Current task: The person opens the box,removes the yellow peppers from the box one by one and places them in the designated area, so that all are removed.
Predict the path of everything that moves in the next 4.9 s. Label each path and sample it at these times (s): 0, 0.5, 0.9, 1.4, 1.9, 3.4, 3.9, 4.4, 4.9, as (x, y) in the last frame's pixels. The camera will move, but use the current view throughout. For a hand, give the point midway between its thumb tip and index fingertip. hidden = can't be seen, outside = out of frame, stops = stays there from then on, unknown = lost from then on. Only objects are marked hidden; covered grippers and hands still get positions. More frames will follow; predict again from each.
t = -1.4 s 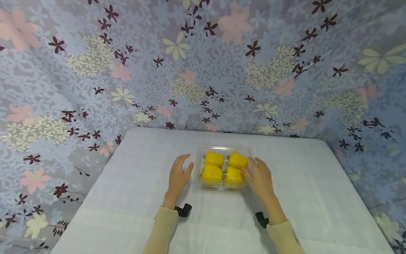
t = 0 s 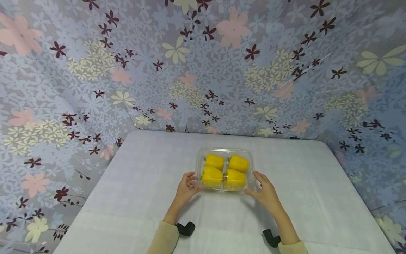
left hand: (204, 179) (203, 181) (202, 181) (202, 175) (200, 169) (202, 165) stops
right hand: (253, 179) (253, 179) (253, 180) (253, 179) (253, 176) (257, 140) (256, 134) (254, 132) (253, 132)

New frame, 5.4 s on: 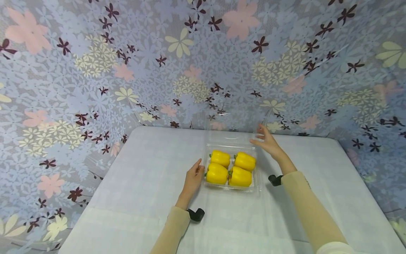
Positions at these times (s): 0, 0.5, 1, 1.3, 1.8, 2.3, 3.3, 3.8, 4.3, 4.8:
right hand: (260, 132) (259, 135) (258, 138) (258, 138) (261, 137) (249, 148) (249, 160) stops

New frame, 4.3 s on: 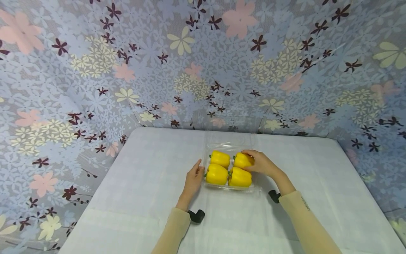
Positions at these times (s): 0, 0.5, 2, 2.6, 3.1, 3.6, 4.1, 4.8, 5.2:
yellow bell pepper: (244, 161) (245, 161) (249, 153) (262, 152) (271, 153) (274, 160) (273, 163) stops
right hand: (246, 159) (247, 160) (254, 151) (267, 149) (276, 151) (279, 158) stops

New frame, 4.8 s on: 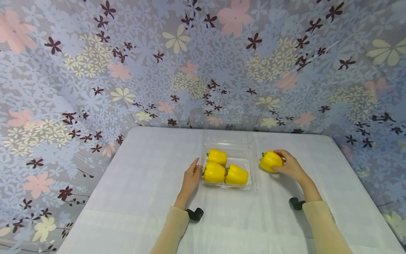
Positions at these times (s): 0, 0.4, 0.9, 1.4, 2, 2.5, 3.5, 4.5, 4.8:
yellow bell pepper: (237, 175) (237, 175) (237, 175) (237, 175) (237, 175) (235, 175) (238, 171) (239, 169) (241, 165)
right hand: (276, 159) (277, 157) (273, 148) (251, 158) (236, 167) (236, 170) (239, 168) (240, 166) (243, 162)

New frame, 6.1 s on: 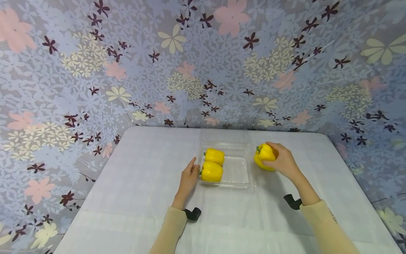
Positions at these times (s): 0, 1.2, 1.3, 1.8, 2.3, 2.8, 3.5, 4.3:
yellow bell pepper: (266, 157) (297, 156) (298, 157) (296, 164) (295, 166) stops
right hand: (269, 151) (300, 151) (300, 152) (299, 158) (296, 161) (296, 153) (223, 166) (213, 170)

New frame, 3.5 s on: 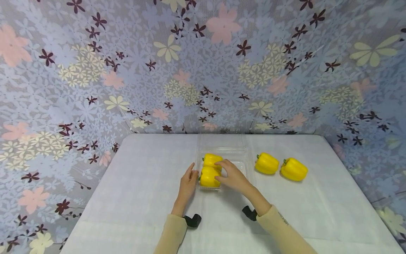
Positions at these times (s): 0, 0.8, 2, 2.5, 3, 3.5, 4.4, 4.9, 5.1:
yellow bell pepper: (211, 177) (210, 177) (211, 176) (215, 171) (228, 163) (245, 160) (265, 168) (271, 180) (272, 184)
right hand: (220, 170) (211, 174) (213, 172) (217, 166) (232, 159) (248, 154) (270, 163) (275, 175) (275, 179)

